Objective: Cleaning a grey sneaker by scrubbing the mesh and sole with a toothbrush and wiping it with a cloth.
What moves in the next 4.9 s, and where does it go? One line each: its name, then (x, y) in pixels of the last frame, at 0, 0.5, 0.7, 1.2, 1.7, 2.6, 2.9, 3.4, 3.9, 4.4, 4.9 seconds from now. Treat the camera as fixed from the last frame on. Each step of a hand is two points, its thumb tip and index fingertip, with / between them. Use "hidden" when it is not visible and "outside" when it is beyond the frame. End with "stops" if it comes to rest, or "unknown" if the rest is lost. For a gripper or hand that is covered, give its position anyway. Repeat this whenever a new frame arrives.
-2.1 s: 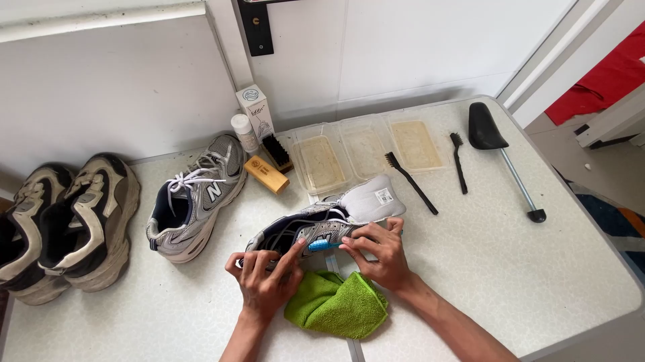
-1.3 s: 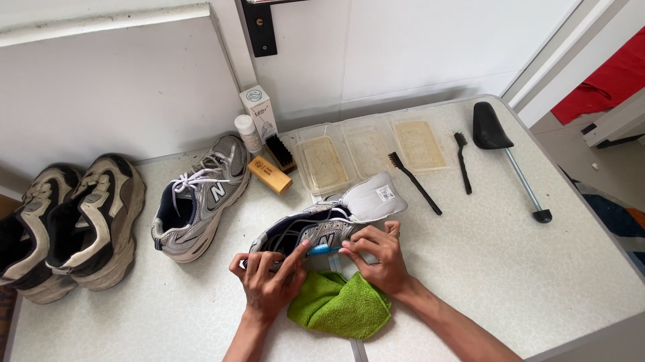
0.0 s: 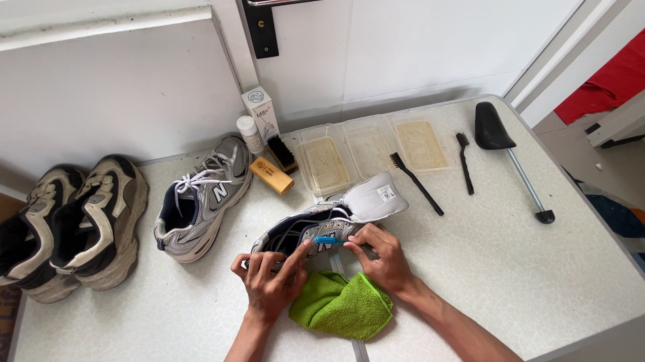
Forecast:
blue toothbrush: (355, 242) (352, 254) (357, 253) (361, 250) (364, 239) (369, 245) (373, 238) (367, 242) (364, 243) (360, 247) (358, 241)
right hand: (345, 246)/(354, 248) (341, 257)/(352, 261) (344, 258)/(358, 262) (351, 252)/(360, 257) (357, 240)/(368, 246) (353, 248)/(369, 257) (357, 237)/(373, 248) (352, 244)/(366, 250) (352, 247)/(360, 251) (349, 250)/(357, 255) (351, 244)/(355, 250)

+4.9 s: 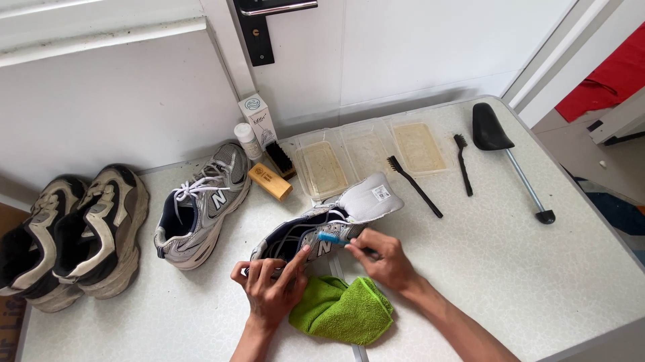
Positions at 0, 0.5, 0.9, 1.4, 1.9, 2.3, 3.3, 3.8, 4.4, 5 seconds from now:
right hand: (350, 249)/(354, 255) (354, 243)/(358, 247) (352, 248)/(355, 253) (351, 244)/(353, 244) (347, 255)/(352, 259) (350, 248)/(352, 253) (341, 257)/(344, 257) (341, 260)/(345, 261) (346, 255)/(354, 259) (354, 246)/(359, 250)

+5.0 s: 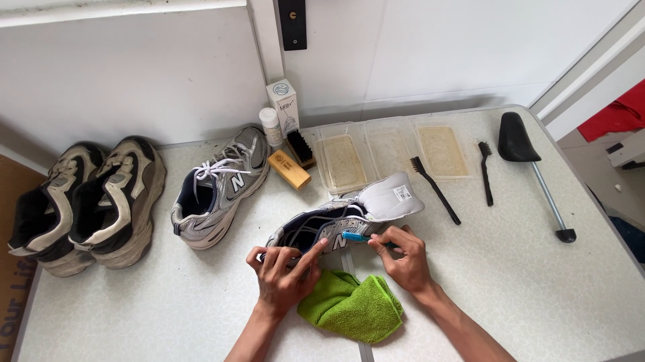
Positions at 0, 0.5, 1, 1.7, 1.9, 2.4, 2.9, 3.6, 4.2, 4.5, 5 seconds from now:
grey New Balance sneaker: (337, 225) (335, 227) (336, 226) (334, 230) (334, 230) (330, 239) (333, 242) (330, 242) (329, 238) stops
blue toothbrush: (379, 242) (377, 241) (378, 250) (382, 171) (384, 175) (378, 235) (385, 239) (380, 244) (394, 237) (397, 239) (373, 247)
left hand: (314, 256)/(321, 242) (315, 258)/(322, 241) (315, 257)/(324, 242) (321, 260)/(252, 198) (315, 258)/(286, 208) (307, 260)/(266, 199) (306, 260)/(279, 206) (301, 252)/(282, 205) stops
right hand: (370, 243)/(375, 247) (371, 245)/(375, 245) (367, 255)/(375, 260) (362, 167)/(365, 169) (364, 172)/(366, 171) (372, 242)/(360, 240) (369, 249)/(371, 242) (366, 250)/(359, 246) (377, 241)/(375, 241) (375, 243)/(379, 246) (374, 254)/(358, 241)

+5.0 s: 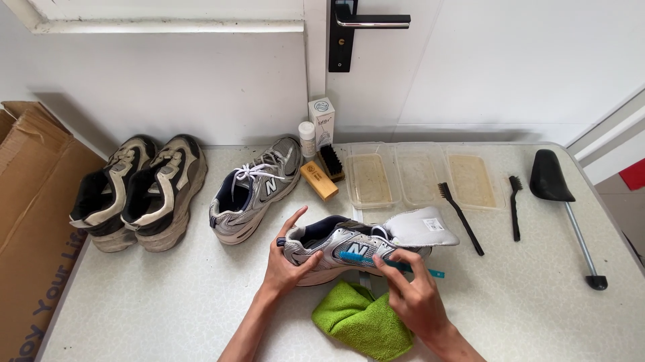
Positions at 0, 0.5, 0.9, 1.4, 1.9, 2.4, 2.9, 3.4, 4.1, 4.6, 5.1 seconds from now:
blue toothbrush: (391, 264) (385, 270) (392, 259) (392, 259) (398, 263) (390, 267) (394, 265) (403, 215) (417, 201) (404, 225) (403, 223)
left hand: (322, 253)/(307, 208) (322, 254)/(307, 207) (321, 253)/(306, 206) (322, 253)/(306, 207) (322, 254)/(307, 207) (323, 254)/(306, 206) (321, 252)/(306, 205) (329, 262)/(298, 206) (323, 249)/(309, 217) (322, 236)/(305, 238) (322, 234)/(303, 244)
right hand: (391, 272)/(377, 257) (390, 276)/(368, 263) (392, 265)/(377, 250) (388, 267)/(376, 252) (392, 265)/(378, 257) (385, 274)/(371, 260) (384, 272)/(375, 257) (407, 223)/(393, 208) (401, 199)/(399, 194) (387, 234)/(387, 233) (386, 237)/(390, 240)

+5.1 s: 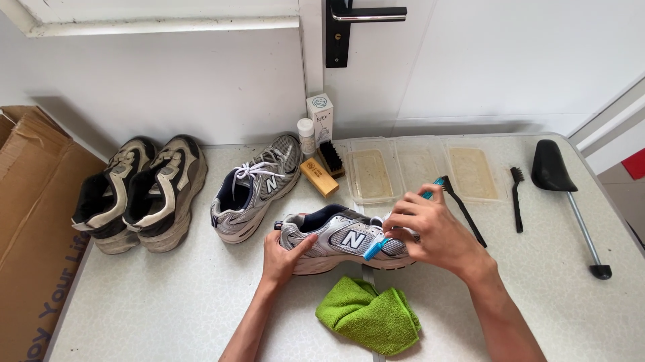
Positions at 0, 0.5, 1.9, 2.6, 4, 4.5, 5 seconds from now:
blue toothbrush: (404, 218) (402, 223) (395, 206) (378, 213) (381, 209) (386, 200) (383, 202)
right hand: (388, 232)/(391, 236) (383, 237)/(389, 242) (389, 215)/(376, 218) (374, 223)/(366, 227) (377, 219)/(363, 225) (380, 211)/(370, 214) (381, 212)/(369, 216)

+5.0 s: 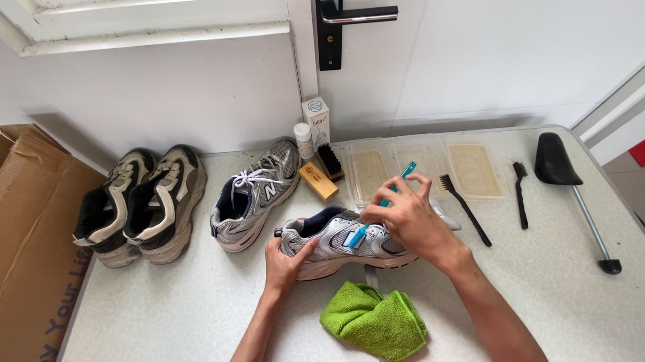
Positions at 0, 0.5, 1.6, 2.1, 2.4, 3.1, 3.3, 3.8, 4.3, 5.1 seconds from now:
blue toothbrush: (382, 205) (376, 203) (381, 204) (400, 205) (393, 206) (403, 200) (384, 212) (369, 212) (380, 212) (391, 204)
right hand: (381, 215)/(369, 220) (369, 213)/(359, 217) (368, 213)/(366, 218) (389, 215)/(387, 219) (384, 216)/(379, 220) (388, 223)/(382, 218) (384, 227)/(364, 229) (352, 222)/(355, 226) (372, 222)/(369, 228) (385, 215)/(377, 221)

